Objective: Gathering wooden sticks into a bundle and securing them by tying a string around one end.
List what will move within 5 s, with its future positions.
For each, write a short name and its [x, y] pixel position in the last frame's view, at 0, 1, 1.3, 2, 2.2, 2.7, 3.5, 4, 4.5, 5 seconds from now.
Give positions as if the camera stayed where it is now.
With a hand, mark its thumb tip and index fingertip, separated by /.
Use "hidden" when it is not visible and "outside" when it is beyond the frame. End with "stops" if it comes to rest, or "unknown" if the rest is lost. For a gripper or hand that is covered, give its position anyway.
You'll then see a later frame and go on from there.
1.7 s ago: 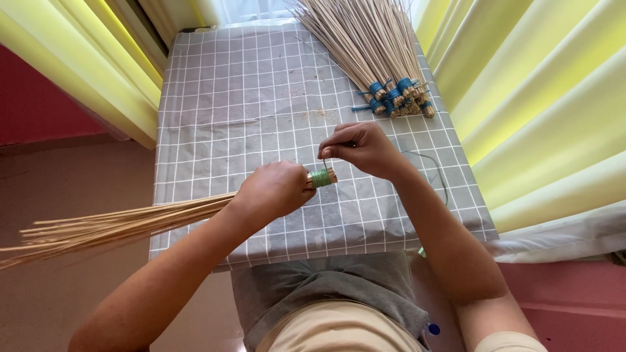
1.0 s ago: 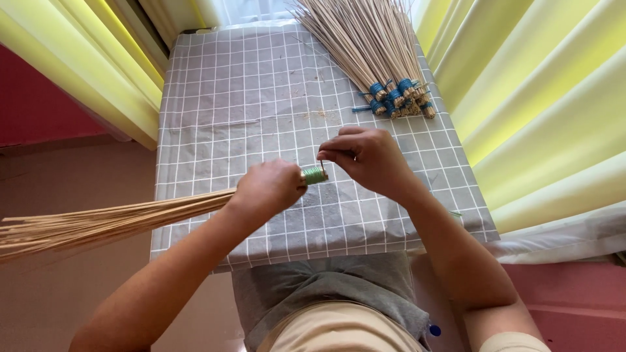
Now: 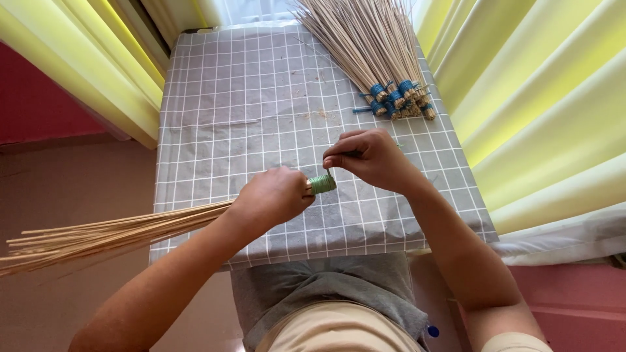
wooden stick bundle: [171, 223] [172, 211] [164, 207] [166, 202] [179, 209] [173, 204] [194, 214] [247, 215] [193, 219] [193, 226]
green string: [321, 183] [311, 156] [314, 162] [309, 148] [332, 180] [316, 155] [337, 191] [326, 171] [331, 182] [333, 187]
left hand: [310, 199]/[296, 201] [305, 171]/[289, 180] [301, 175]/[287, 179] [299, 163]/[284, 168] [318, 191]/[306, 193] [308, 169]/[292, 174] [328, 202]/[312, 203] [323, 193]/[302, 202] [318, 190]/[304, 191] [322, 198]/[308, 198]
right hand: [325, 163]/[323, 158] [331, 176]/[324, 175] [330, 175]/[334, 169] [331, 187]/[334, 182] [337, 163]/[334, 157] [338, 194]/[334, 185] [338, 178]/[332, 178] [336, 187]/[340, 183] [348, 196]/[337, 189] [343, 201]/[343, 193]

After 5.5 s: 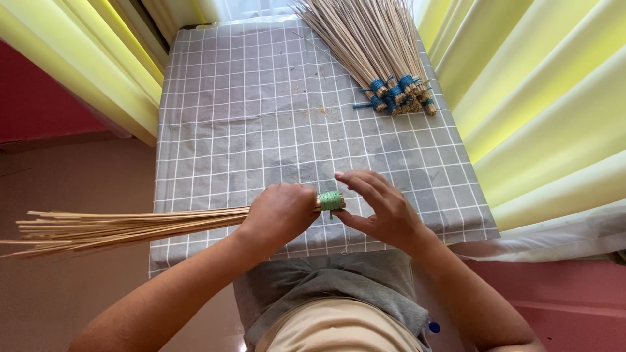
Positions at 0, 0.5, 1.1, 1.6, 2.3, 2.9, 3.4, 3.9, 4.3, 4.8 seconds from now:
wooden stick bundle: [181, 222] [181, 213] [191, 202] [202, 186] [209, 192] [194, 186] [206, 131] [256, 117] [277, 115] [301, 111]
green string: [331, 201] [332, 209] [330, 206] [337, 202] [338, 198] [344, 217] [352, 236] [351, 238] [360, 228] [370, 215]
left hand: [317, 209]/[302, 210] [317, 212]/[304, 213] [324, 218]/[315, 205] [329, 230]/[321, 200] [329, 211]/[333, 187] [337, 224]/[328, 209] [330, 242]/[331, 223] [327, 222]/[328, 209] [323, 217]/[320, 215] [320, 212]/[323, 202]
right hand: [336, 214]/[339, 177] [335, 225]/[324, 197] [335, 219]/[326, 199] [335, 215]/[335, 193] [339, 213]/[343, 176] [359, 208]/[334, 178] [344, 177]/[318, 220] [361, 175]/[321, 199] [358, 170]/[330, 203] [352, 162]/[324, 197]

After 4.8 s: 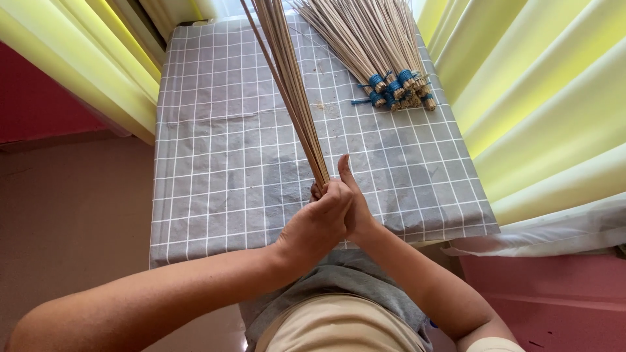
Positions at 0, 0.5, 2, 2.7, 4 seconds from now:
wooden stick bundle: [298, 106] [361, 94] [405, 229] [426, 186] [413, 203]
green string: [369, 210] [379, 197] hidden hidden hidden
left hand: [318, 208]/[321, 197] [303, 207]/[299, 191] [326, 234]/[349, 231] [325, 239]/[346, 242] [314, 241]/[339, 245]
right hand: [351, 157]/[322, 192] [359, 147]/[366, 170] [513, 249]/[520, 249] [510, 221]/[521, 221] [507, 224]/[519, 222]

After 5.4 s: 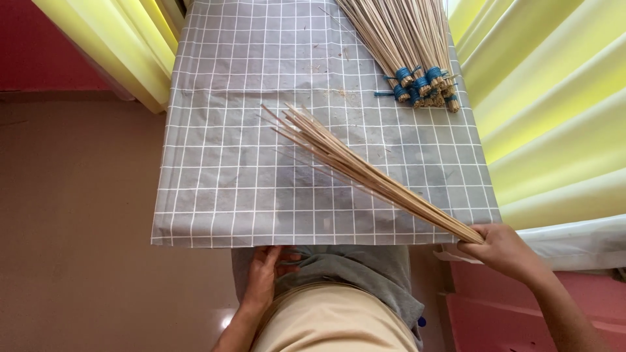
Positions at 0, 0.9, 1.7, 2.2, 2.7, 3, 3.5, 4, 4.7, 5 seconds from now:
wooden stick bundle: [381, 183] [326, 214] [371, 187] [318, 171] [281, 202] [340, 188] [288, 174] [328, 171] [391, 178] [375, 218]
green string: hidden hidden hidden hidden hidden hidden [351, 283] [376, 275] hidden hidden
left hand: [276, 244]/[285, 243] [273, 244]/[283, 250] [272, 244]/[281, 251] [280, 292]/[282, 286] [195, 197]/[179, 153] [194, 199]/[179, 154] [198, 155]/[194, 90] [194, 154]/[198, 95] stops
right hand: [456, 245]/[457, 243] [411, 270]/[412, 268] [451, 233]/[457, 230] [382, 253]/[381, 254] [329, 271]/[338, 278] [375, 264]/[385, 273] [317, 248]/[329, 256] [345, 237]/[356, 248] [449, 244]/[452, 238] [461, 269]/[458, 264]

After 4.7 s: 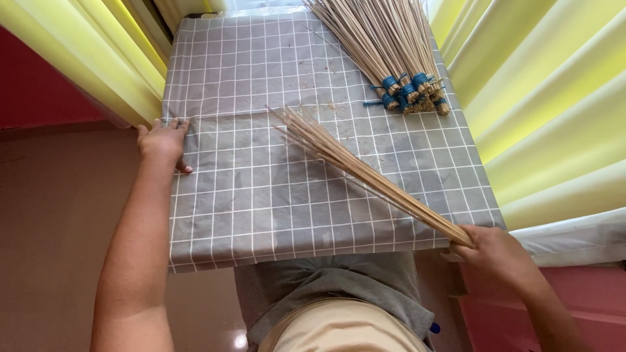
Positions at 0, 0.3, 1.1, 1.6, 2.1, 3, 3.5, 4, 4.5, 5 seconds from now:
wooden stick bundle: [383, 185] [372, 226] [421, 201] [426, 199] [420, 194] [476, 143] [480, 174] [481, 180] [449, 170] [437, 180]
green string: hidden hidden hidden hidden hidden [359, 268] [351, 266] [337, 272] [323, 278] [310, 283]
left hand: [187, 176]/[187, 118] [185, 175]/[186, 120] [295, 250]/[285, 217] [306, 260]/[303, 226] [373, 269]/[374, 241] [347, 274]/[333, 229] [355, 287]/[352, 247] [352, 278]/[349, 246] [338, 268]/[328, 257] [324, 284]/[316, 272]
right hand: [447, 247]/[450, 240] [462, 271]/[459, 265] [505, 246]/[517, 250] [505, 248]/[516, 249] [424, 298]/[435, 309] [368, 230]/[367, 243] [360, 233]/[355, 249] [352, 240]/[335, 245] [327, 243]/[314, 244] [330, 243]/[314, 244]

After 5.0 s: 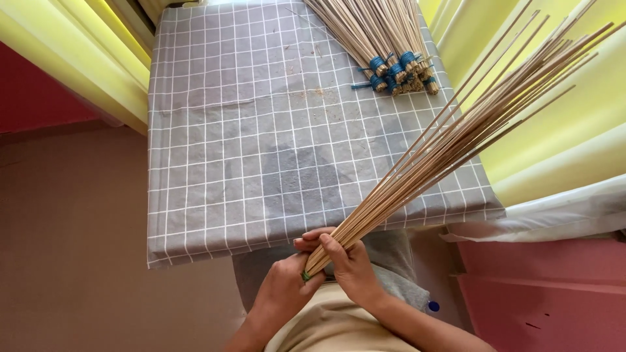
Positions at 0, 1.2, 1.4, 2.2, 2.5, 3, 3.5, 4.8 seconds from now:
wooden stick bundle: [430, 164] [424, 178] [389, 179] [358, 235] [358, 235] [348, 228] [302, 211] [303, 180]
green string: [306, 275] hidden hidden hidden hidden hidden [200, 294] [204, 279]
left hand: [321, 275]/[313, 263] [316, 270]/[306, 272] [284, 277]/[278, 275] [257, 308]/[250, 312] [259, 306]/[252, 310] [258, 298]/[251, 303] [216, 292]/[205, 301] [218, 276]/[205, 281]
right hand: [324, 233]/[309, 235] [323, 262]/[313, 240] [415, 223]/[413, 218] [448, 225]/[443, 223] [445, 227]/[439, 220] [440, 226]/[436, 229] stops

